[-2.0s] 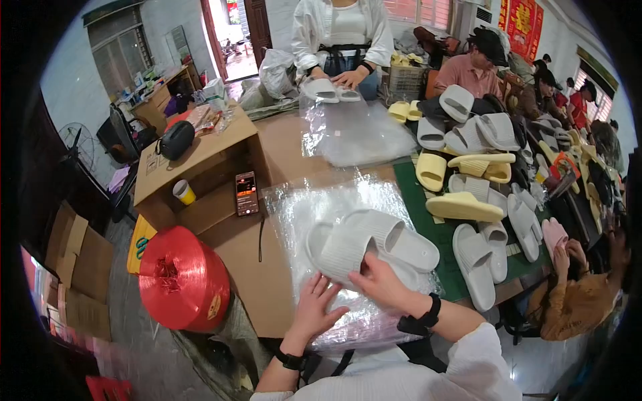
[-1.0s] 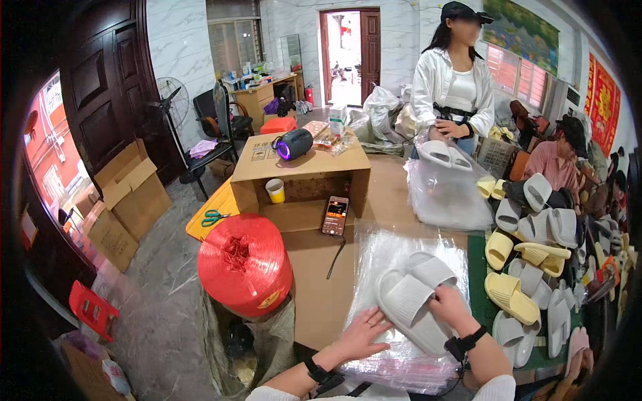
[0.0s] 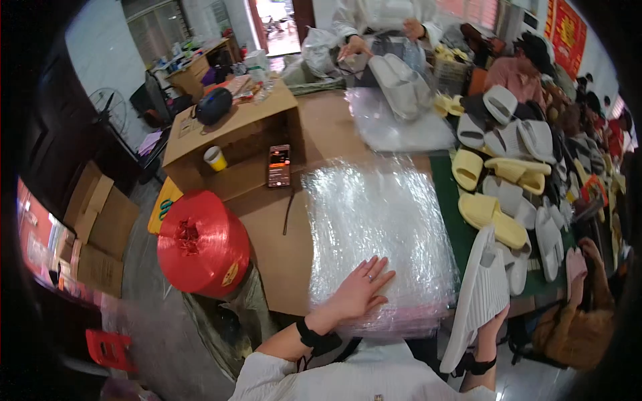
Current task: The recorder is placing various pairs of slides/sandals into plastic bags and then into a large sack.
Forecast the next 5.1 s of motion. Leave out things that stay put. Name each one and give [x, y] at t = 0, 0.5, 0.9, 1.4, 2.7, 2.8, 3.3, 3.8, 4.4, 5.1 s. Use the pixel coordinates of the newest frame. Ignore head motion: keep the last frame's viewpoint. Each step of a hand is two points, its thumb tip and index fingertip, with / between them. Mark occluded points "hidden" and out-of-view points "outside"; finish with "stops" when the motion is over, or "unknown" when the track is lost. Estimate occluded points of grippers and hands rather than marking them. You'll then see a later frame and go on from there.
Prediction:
pair of light gray slides: [480, 293] [478, 301] [479, 299] [463, 298] [386, 223] [385, 220] [379, 231] stops
clear plastic bag: [376, 246] [378, 243] [380, 244] [377, 246] [378, 243] [377, 242] [378, 245] [383, 244] [397, 242] [404, 230]
left hand: [387, 301]/[393, 271] [379, 306]/[385, 280] [373, 306]/[384, 284] [372, 268]/[379, 261] [402, 321]/[424, 307] [395, 319]/[416, 304] [321, 279]/[324, 285] [336, 299]/[337, 300] [340, 297]/[339, 295] [285, 295]/[288, 292]
right hand: [492, 305]/[495, 288] [493, 309]/[492, 293] [498, 307]/[492, 290] [462, 311]/[469, 293] [388, 224]/[397, 224] [386, 224]/[396, 221] [446, 323]/[438, 324] [438, 281]/[437, 284] [437, 275]/[436, 275] [450, 276]/[451, 273]

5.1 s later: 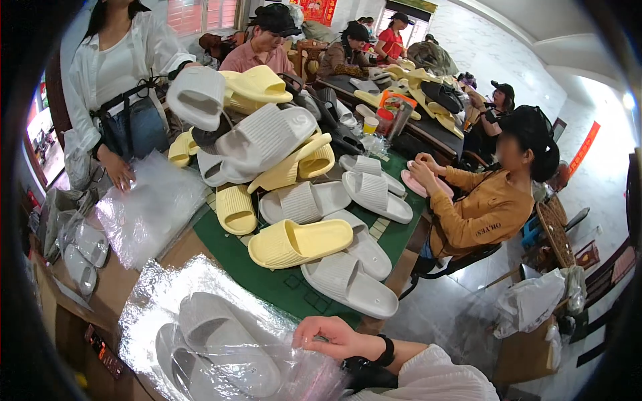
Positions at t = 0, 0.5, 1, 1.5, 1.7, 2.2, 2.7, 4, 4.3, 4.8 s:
pair of light gray slides: [216, 351] [214, 344] [214, 344] [217, 345] [220, 350] [204, 345] [201, 344] [178, 351] [171, 361] [156, 368]
clear plastic bag: [226, 343] [224, 338] [225, 340] [222, 350] [225, 354] [214, 347] [216, 340] [189, 350] [181, 360] [162, 368]
left hand: outside outside outside outside/[213, 399] outside outside outside outside outside outside
right hand: [306, 346]/[305, 344] [297, 356]/[304, 346] [292, 350]/[308, 343] [291, 352]/[293, 351] [288, 357]/[295, 356] [281, 375]/[274, 346] [279, 382]/[271, 354] [270, 374]/[262, 362] stops

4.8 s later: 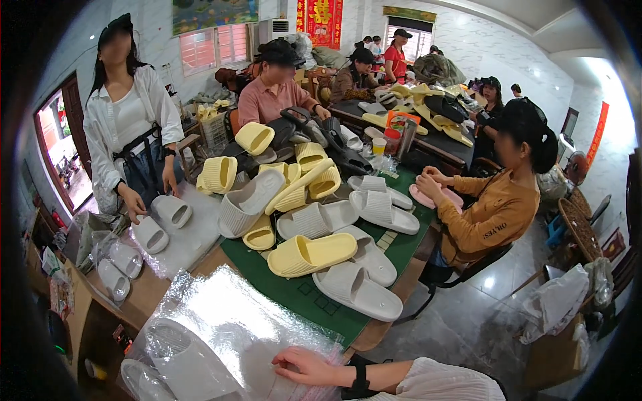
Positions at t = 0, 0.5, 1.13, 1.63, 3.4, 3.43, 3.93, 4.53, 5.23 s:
left hand: outside outside outside [231, 397]/[221, 385] [220, 373]/[220, 376] [221, 365]/[221, 368] [211, 386]/[214, 389] outside outside

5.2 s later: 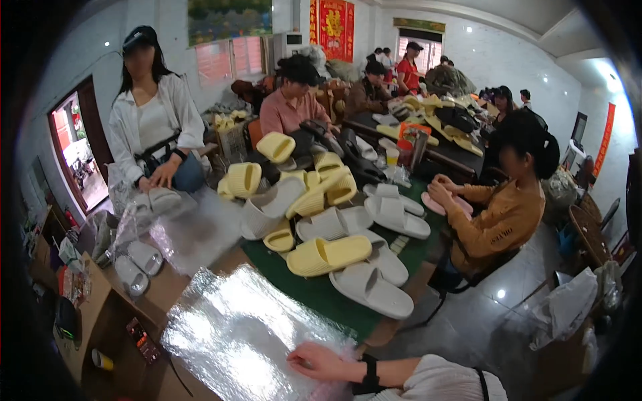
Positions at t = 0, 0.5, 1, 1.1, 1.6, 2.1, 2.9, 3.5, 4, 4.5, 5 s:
pair of light gray slides: [372, 277] [372, 277] [365, 275] [371, 270] [386, 297] [315, 327] [267, 332] [297, 338] [313, 345] [390, 311] [327, 372]
left hand: outside [285, 390]/[268, 370] [290, 390]/[267, 371] [291, 389]/[268, 370] [295, 388]/[271, 372] [292, 389]/[270, 371] [290, 391]/[266, 372] [293, 398]/[273, 376] outside/[281, 380] [287, 391]/[278, 379] [261, 374]/[261, 372]
right hand: [293, 365]/[291, 358] [323, 345]/[320, 335] [363, 277]/[365, 258] [371, 268]/[369, 257] [397, 287]/[391, 282] [327, 324]/[316, 316] [264, 338]/[268, 328] [306, 340]/[313, 334] [324, 348]/[323, 340] [368, 334]/[362, 318] [341, 371]/[331, 367]

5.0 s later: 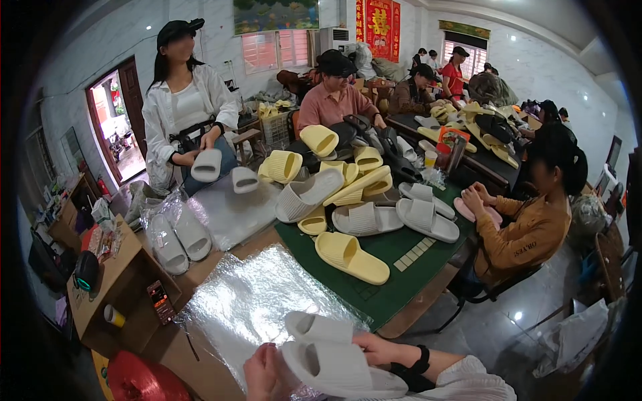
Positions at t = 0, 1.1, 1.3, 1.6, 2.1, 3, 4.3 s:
pair of light gray slides: [336, 356] [319, 342] [292, 334] [263, 315] [362, 333] [340, 352] [263, 323]
clear plastic bag: [269, 321] [279, 324] [270, 332] [261, 341] [258, 336] [267, 326] [264, 341]
left hand: [272, 348]/[273, 347] [317, 363]/[322, 342] [326, 367]/[335, 345] [321, 381]/[331, 361] [280, 355]/[283, 342] [283, 346]/[281, 331] [293, 388]/[273, 360]
right hand: [349, 358]/[341, 352] [331, 353]/[333, 348] [312, 343]/[312, 342] [269, 317]/[276, 313] [379, 331]/[382, 326] [363, 358]/[365, 349] [333, 368]/[326, 362]

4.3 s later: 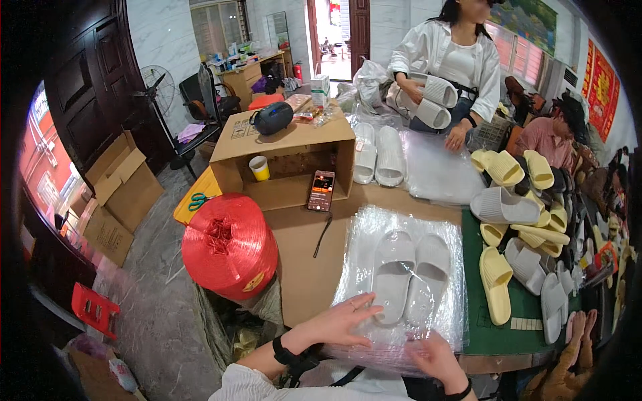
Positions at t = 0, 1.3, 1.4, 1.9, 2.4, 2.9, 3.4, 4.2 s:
clear plastic bag: [403, 289] [400, 275] [400, 275] [401, 274] [407, 286] stops
black portable speaker: [273, 118] [274, 118] [274, 117] [278, 117] [333, 229] [347, 284] [351, 289] [351, 290]
left hand: [367, 339]/[381, 306] [274, 130]/[255, 103] [276, 130]/[255, 102] [284, 131]/[268, 109] [325, 260]/[315, 204] [338, 311]/[337, 266] [338, 311]/[343, 273] [337, 290]/[340, 268]
right hand: [412, 351]/[413, 342] [434, 313]/[433, 308] [434, 313]/[433, 308] [434, 313]/[434, 308] [429, 313]/[435, 302] [366, 308]/[379, 269] [368, 294]/[374, 277] [367, 296]/[373, 281]

